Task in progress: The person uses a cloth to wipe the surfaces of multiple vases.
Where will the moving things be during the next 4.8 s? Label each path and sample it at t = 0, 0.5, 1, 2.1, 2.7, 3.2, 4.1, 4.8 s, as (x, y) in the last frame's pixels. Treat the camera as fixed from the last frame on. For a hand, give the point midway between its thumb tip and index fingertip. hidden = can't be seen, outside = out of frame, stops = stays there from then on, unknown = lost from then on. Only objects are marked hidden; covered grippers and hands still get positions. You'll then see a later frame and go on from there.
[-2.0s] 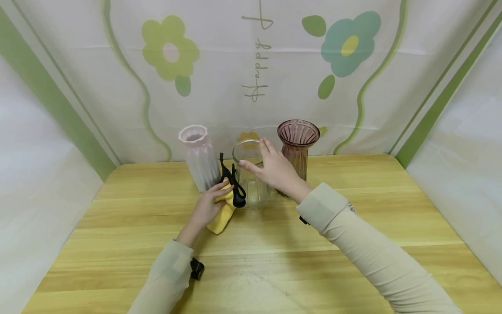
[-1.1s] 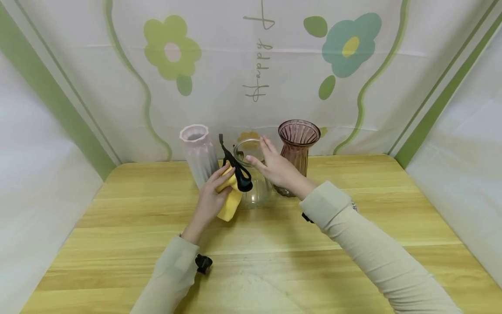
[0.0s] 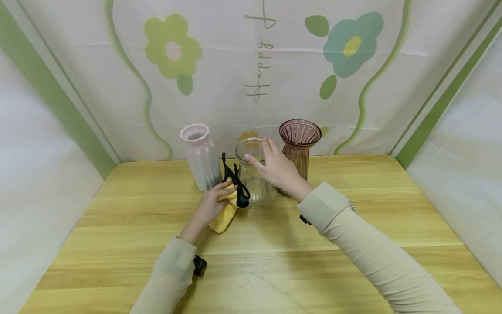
yellow cloth with black hook tool: (228, 204) (228, 202) (232, 191) (226, 204) (227, 196) (228, 195) (224, 202) (232, 192)
left hand: (232, 194) (231, 191) (233, 179) (230, 195) (229, 184) (231, 183) (228, 192) (233, 180)

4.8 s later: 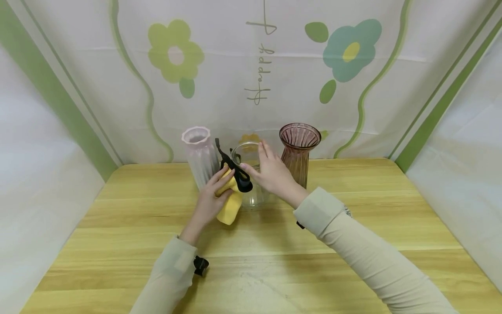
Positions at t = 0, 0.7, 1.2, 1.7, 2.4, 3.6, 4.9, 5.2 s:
yellow cloth with black hook tool: (232, 194) (226, 204) (226, 204) (227, 198) (228, 199) (227, 193) (225, 204) (226, 199)
left hand: (233, 183) (231, 196) (229, 193) (229, 186) (230, 189) (227, 180) (228, 193) (228, 188)

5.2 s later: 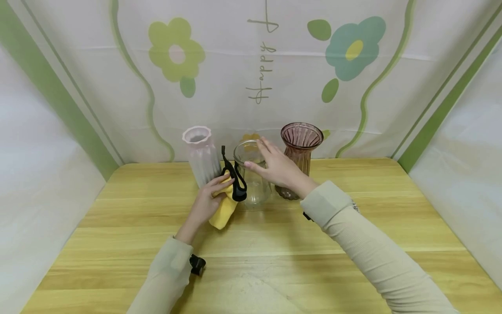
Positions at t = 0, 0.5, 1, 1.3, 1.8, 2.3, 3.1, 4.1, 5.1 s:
yellow cloth with black hook tool: (227, 199) (231, 189) (228, 199) (226, 202) (227, 199) (230, 190) (228, 200) (220, 207) (165, 214)
left hand: (229, 188) (231, 177) (231, 187) (230, 191) (229, 187) (232, 178) (231, 190) (220, 195) (162, 198)

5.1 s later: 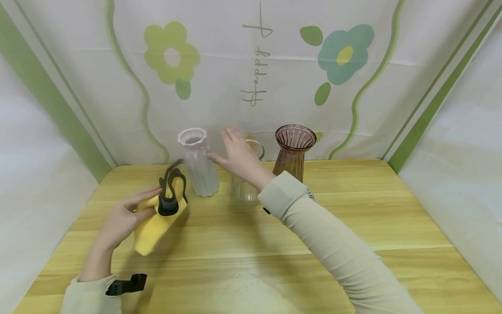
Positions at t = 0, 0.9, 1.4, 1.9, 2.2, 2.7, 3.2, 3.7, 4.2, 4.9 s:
yellow cloth with black hook tool: (161, 215) (159, 209) (160, 211) (160, 211) (161, 212) (160, 210) (161, 203) (168, 199) (174, 198) (179, 196)
pink and white ribbed vase: (199, 162) (199, 163) (199, 163) (197, 164) (194, 167) (196, 167) (199, 171) (202, 174) (207, 180) (208, 183)
left hand: (158, 199) (153, 195) (153, 197) (154, 198) (154, 198) (154, 197) (154, 190) (159, 189) (166, 187) (170, 185)
right hand: (213, 140) (193, 145) (187, 149) (186, 152) (185, 151) (187, 145) (190, 147) (193, 152) (197, 158) (192, 156)

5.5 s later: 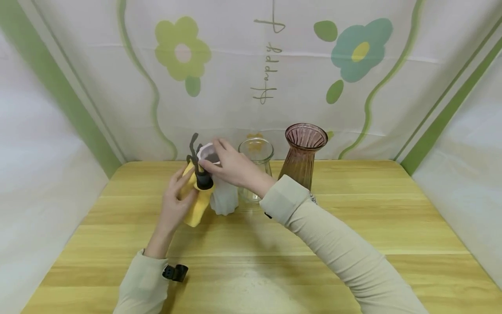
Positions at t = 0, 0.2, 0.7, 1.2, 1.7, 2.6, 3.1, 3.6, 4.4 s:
yellow cloth with black hook tool: (198, 192) (199, 191) (198, 192) (197, 207) (193, 206) (199, 195) (196, 204) (194, 216) (191, 196)
left hand: (195, 179) (194, 179) (195, 180) (196, 195) (189, 195) (201, 183) (197, 194) (196, 204) (188, 182)

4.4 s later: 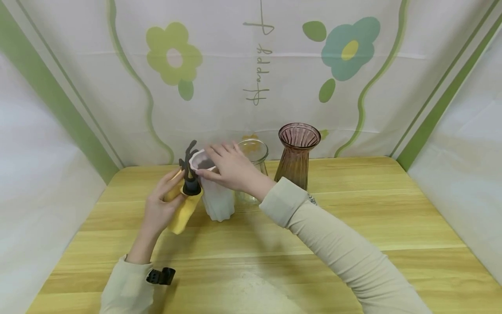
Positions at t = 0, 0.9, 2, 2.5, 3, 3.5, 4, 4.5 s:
yellow cloth with black hook tool: (186, 199) (188, 215) (190, 215) (189, 215) (187, 207) (190, 202) (193, 218) (192, 217)
left hand: (183, 185) (186, 202) (189, 203) (187, 202) (181, 193) (187, 190) (192, 206) (191, 204)

